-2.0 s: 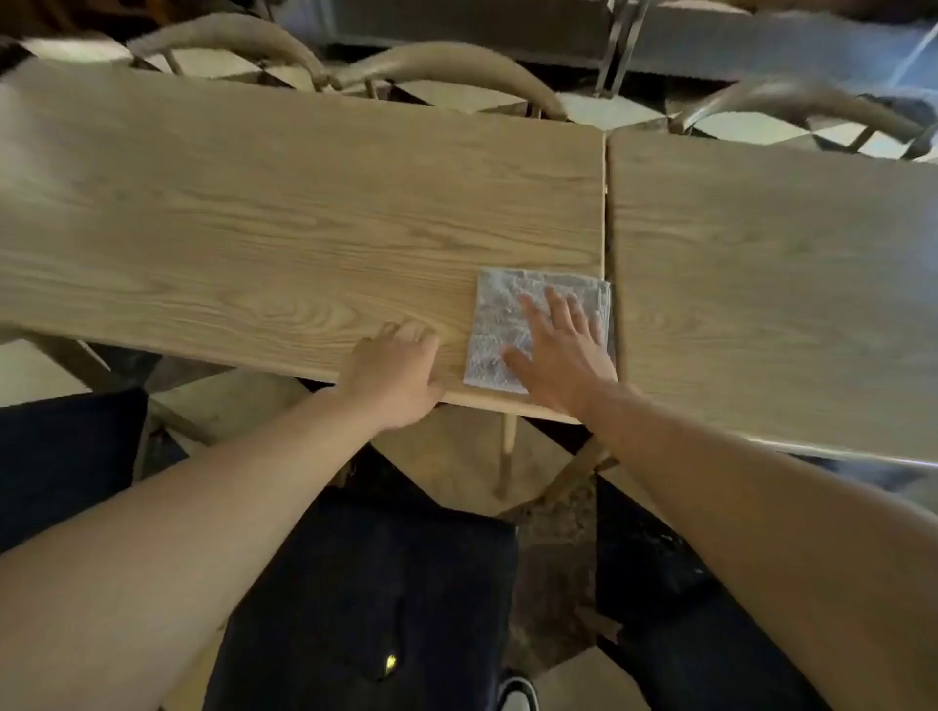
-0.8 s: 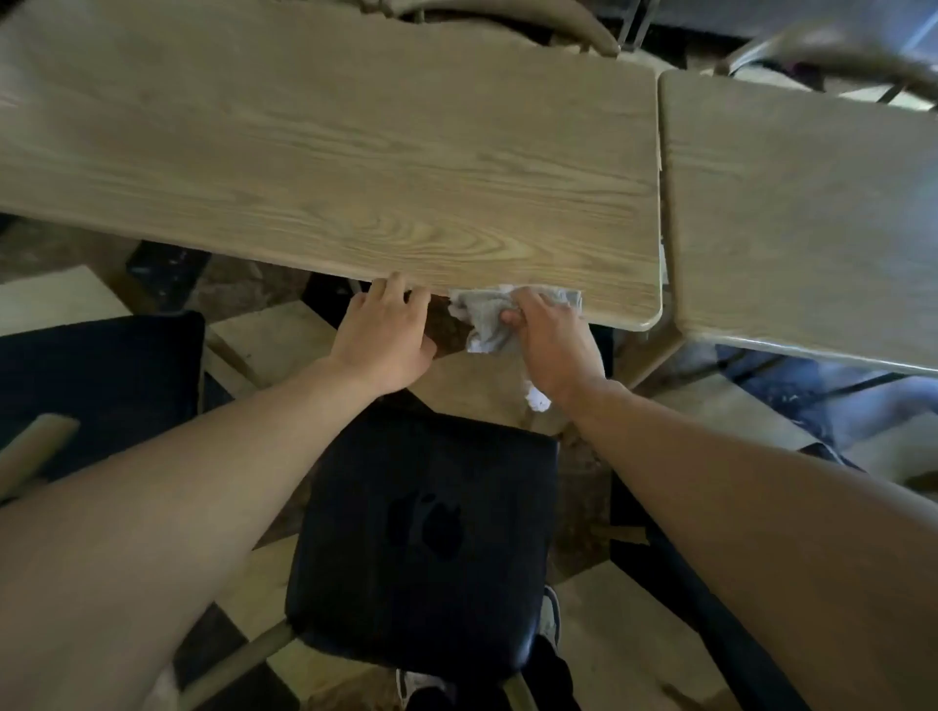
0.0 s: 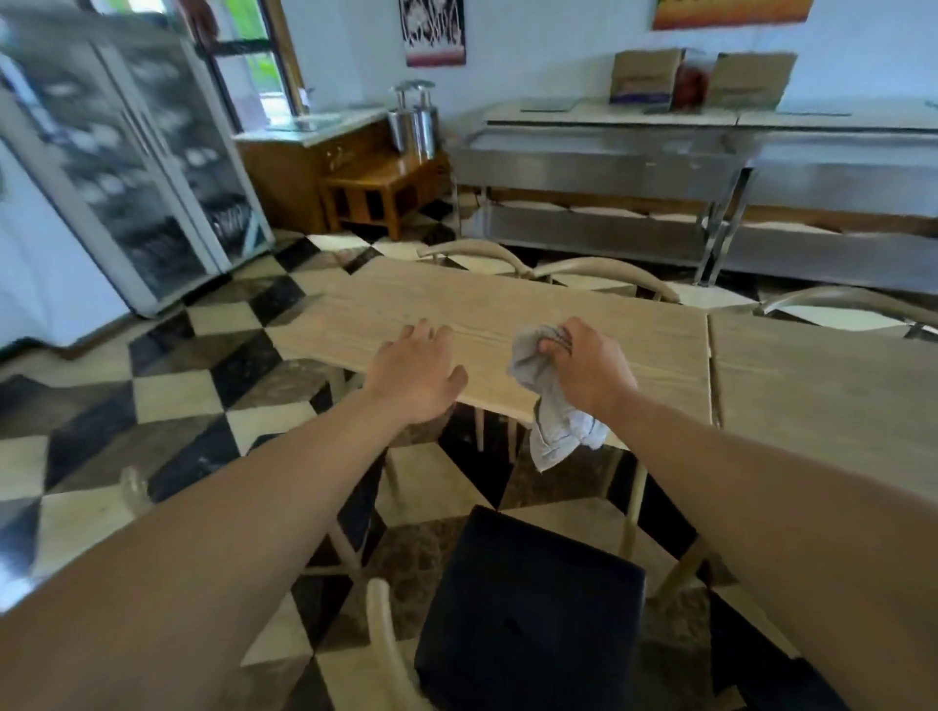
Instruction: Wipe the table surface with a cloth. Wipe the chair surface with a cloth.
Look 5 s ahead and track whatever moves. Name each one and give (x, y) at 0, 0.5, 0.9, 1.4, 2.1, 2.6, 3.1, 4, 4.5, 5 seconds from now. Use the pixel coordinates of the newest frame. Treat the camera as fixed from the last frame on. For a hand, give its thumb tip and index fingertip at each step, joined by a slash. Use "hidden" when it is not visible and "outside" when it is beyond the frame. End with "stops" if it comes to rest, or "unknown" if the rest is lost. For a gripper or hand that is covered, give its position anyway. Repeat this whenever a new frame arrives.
grey cleaning cloth: (551, 396) (257, 326) (191, 371) (285, 409) (353, 455) (347, 469) (292, 476) (238, 501) (335, 475) (384, 437)
left hand: (464, 365)/(447, 339) (183, 309)/(158, 273) (101, 348)/(90, 330) (208, 396)/(203, 391) (283, 445)/(285, 439) (261, 461)/(265, 455) (229, 458)/(232, 455) (221, 459)/(219, 458) (276, 456)/(280, 450) (294, 445)/(297, 439)
right hand: (547, 337)/(555, 346) (219, 249)/(240, 256) (158, 315)/(181, 327) (278, 375)/(291, 383) (355, 437)/(366, 441) (335, 467)/(352, 456) (275, 478)/(296, 464) (216, 517)/(217, 505) (321, 490)/(327, 487) (386, 434)/(394, 432)

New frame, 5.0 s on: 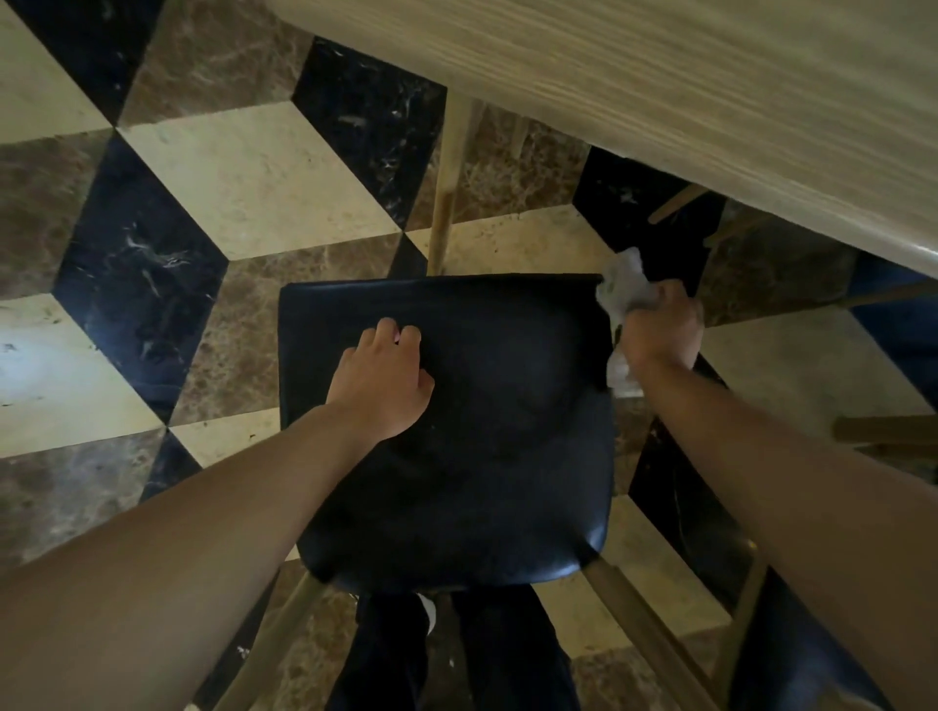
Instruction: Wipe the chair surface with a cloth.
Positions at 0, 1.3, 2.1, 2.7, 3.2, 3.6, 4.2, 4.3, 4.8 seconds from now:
grey cleaning cloth: (624, 315) (412, 305) (352, 402) (514, 379) (571, 387) (557, 473) (316, 528) (313, 538) (554, 540)
left hand: (424, 369)/(413, 336) (272, 374)/(258, 353) (283, 381)/(273, 349) (398, 414)/(390, 377) (425, 430)/(435, 383) (368, 480)/(365, 427) (259, 494)/(257, 449) (263, 487)/(262, 443) (387, 497)/(382, 454)
right hand: (642, 316)/(646, 299) (378, 296)/(382, 257) (306, 432)/(304, 415) (513, 414)/(515, 402) (592, 415)/(576, 351) (538, 500)/(578, 427) (315, 566)/(284, 489) (334, 579)/(277, 521) (539, 563)/(537, 525)

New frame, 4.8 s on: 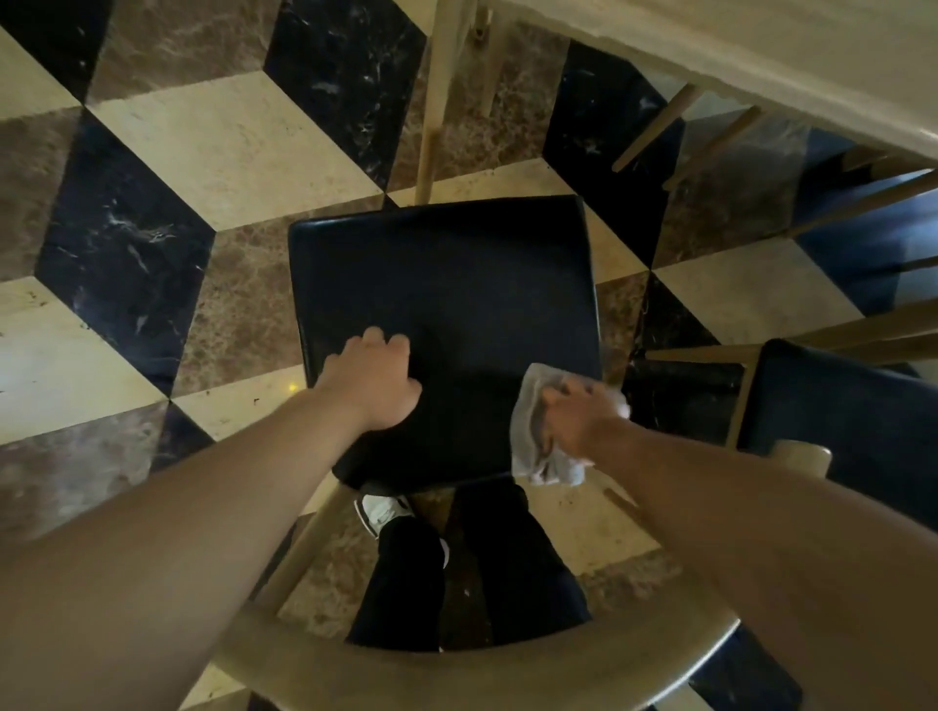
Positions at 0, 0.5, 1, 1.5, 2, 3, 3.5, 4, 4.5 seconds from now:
grey cleaning cloth: (557, 422) (749, 288) (781, 508) (725, 589) (638, 696) (211, 641) (99, 574) (779, 625) outside
left hand: (414, 376)/(404, 348) (601, 384)/(602, 349) (649, 521)/(650, 457) (481, 555)/(482, 502) (444, 558)/(448, 518) (13, 671)/(36, 638) outside (645, 669)/(650, 626) outside
right hand: (546, 440)/(540, 415) (787, 292)/(737, 242) (789, 544)/(770, 460) (705, 585)/(711, 521) outside/(625, 633) (216, 689)/(254, 577) (118, 607)/(108, 529) (788, 640)/(862, 571) outside

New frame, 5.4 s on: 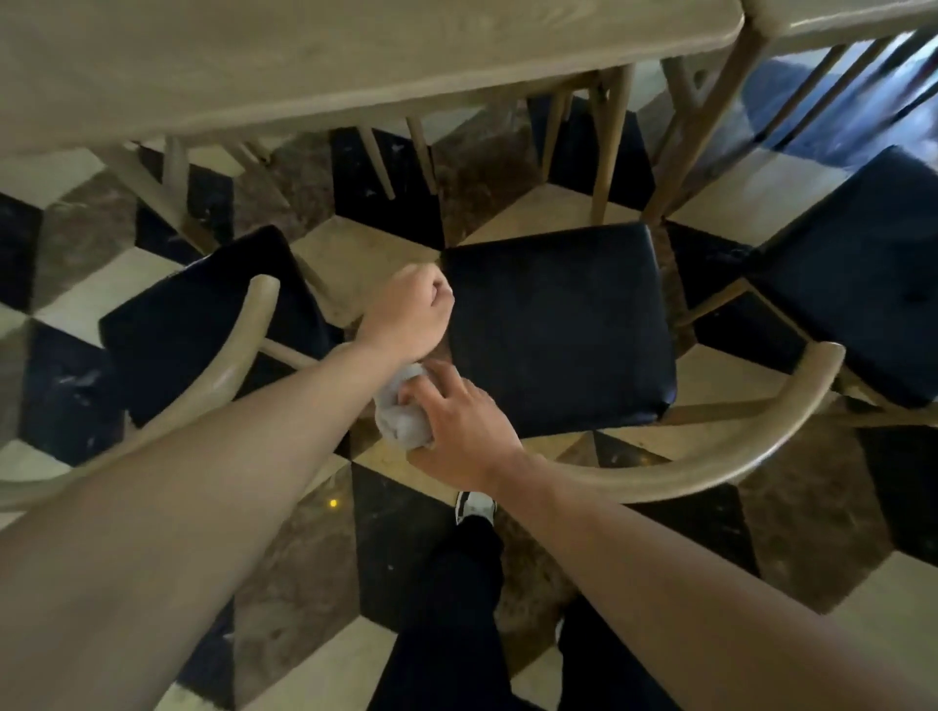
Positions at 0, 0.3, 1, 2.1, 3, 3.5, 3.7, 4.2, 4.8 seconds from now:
grey cleaning cloth: (406, 408) (465, 463) (581, 510) (808, 276) (690, 328) (584, 364) (604, 371) (541, 379) (470, 376)
left hand: (443, 283)/(446, 294) (456, 337)/(460, 346) (542, 398)/(539, 405) (657, 354)/(655, 364) (540, 317)/(535, 316) (527, 329)/(523, 327) (521, 321)/(519, 319) (481, 311)/(480, 321) (475, 317)/(474, 322)
right hand: (409, 446)/(406, 393) (471, 510)/(459, 449) (608, 543)/(578, 515) (799, 304)/(821, 255) (683, 333)/(715, 328) (564, 377)/(595, 370) (590, 368)/(619, 360) (524, 395)/(559, 380) (465, 396)/(443, 366)

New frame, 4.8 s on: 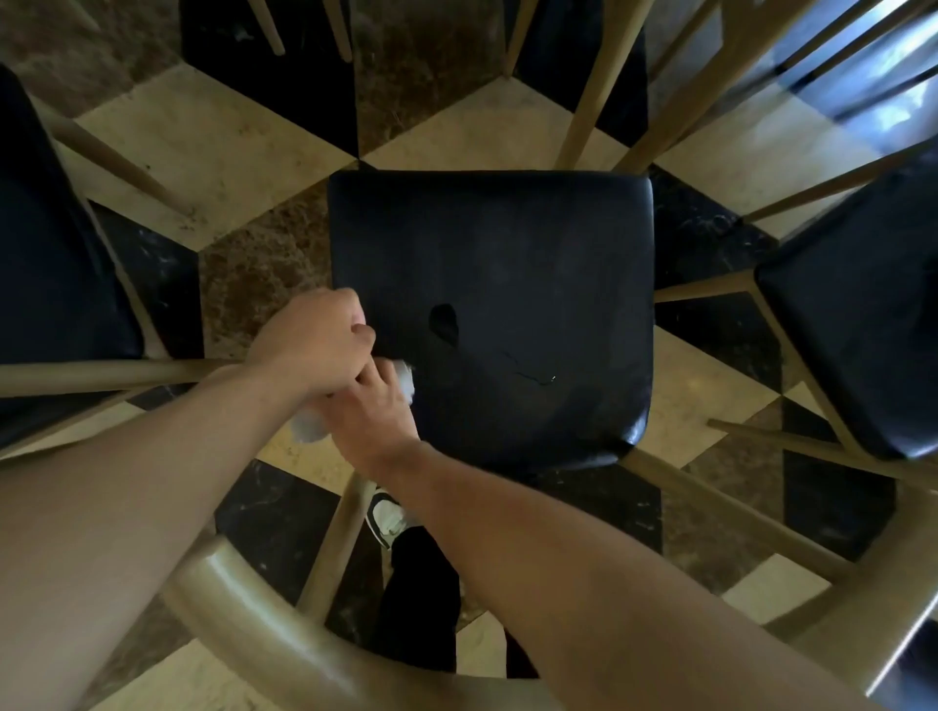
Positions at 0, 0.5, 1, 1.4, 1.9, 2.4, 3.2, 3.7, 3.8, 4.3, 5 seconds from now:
grey cleaning cloth: (356, 399) (465, 363) (613, 340) (663, 319) (607, 286) (524, 279) (392, 307) (316, 326) (307, 339) (325, 252) (606, 197)
left hand: (364, 317)/(364, 323) (385, 321)/(384, 331) (456, 328)/(455, 338) (496, 313)/(494, 325) (459, 318)/(458, 325) (406, 300)/(408, 308) (308, 306)/(303, 288) (264, 319)/(263, 306) (258, 316)/(257, 309) (280, 266)/(282, 262) (452, 211)/(451, 208)
right hand: (346, 429)/(311, 382) (477, 391)/(446, 372) (631, 374)/(599, 358) (689, 330)/(672, 304) (606, 284)/(632, 254) (539, 282)/(535, 230) (408, 310)/(401, 279) (323, 351)/(310, 320) (302, 373)/(299, 338) (329, 289)/(326, 248) (595, 228)/(608, 196)

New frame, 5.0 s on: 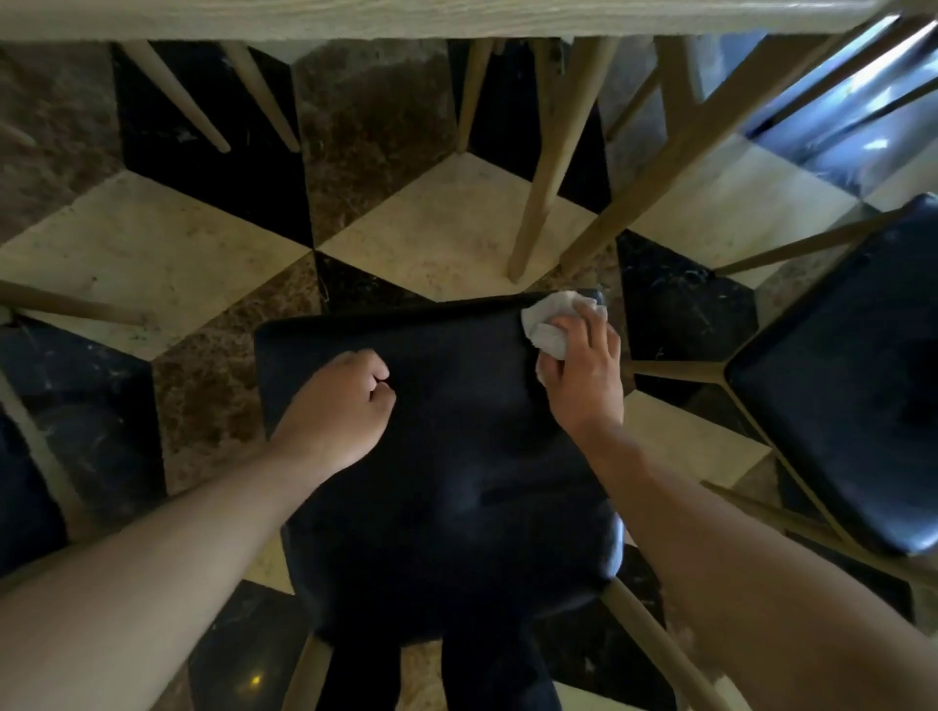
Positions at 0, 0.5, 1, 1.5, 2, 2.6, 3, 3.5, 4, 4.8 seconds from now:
grey cleaning cloth: (557, 325) (587, 308) (422, 313) (287, 343) (254, 336) (290, 527) (313, 526) (463, 560) outside outside
left hand: (384, 377)/(386, 367) (405, 380)/(406, 372) (333, 384)/(333, 375) (215, 428)/(219, 417) (174, 465)/(179, 451) (191, 500)/(196, 491) (184, 483)/(198, 473) (301, 513)/(309, 492) outside outside
right hand: (548, 358)/(559, 323) (575, 303)/(600, 294) (405, 326)/(412, 296) (261, 377)/(261, 335) (243, 363)/(233, 325) (272, 585)/(251, 561) (294, 494)/(305, 478) (470, 511)/(475, 488) outside outside

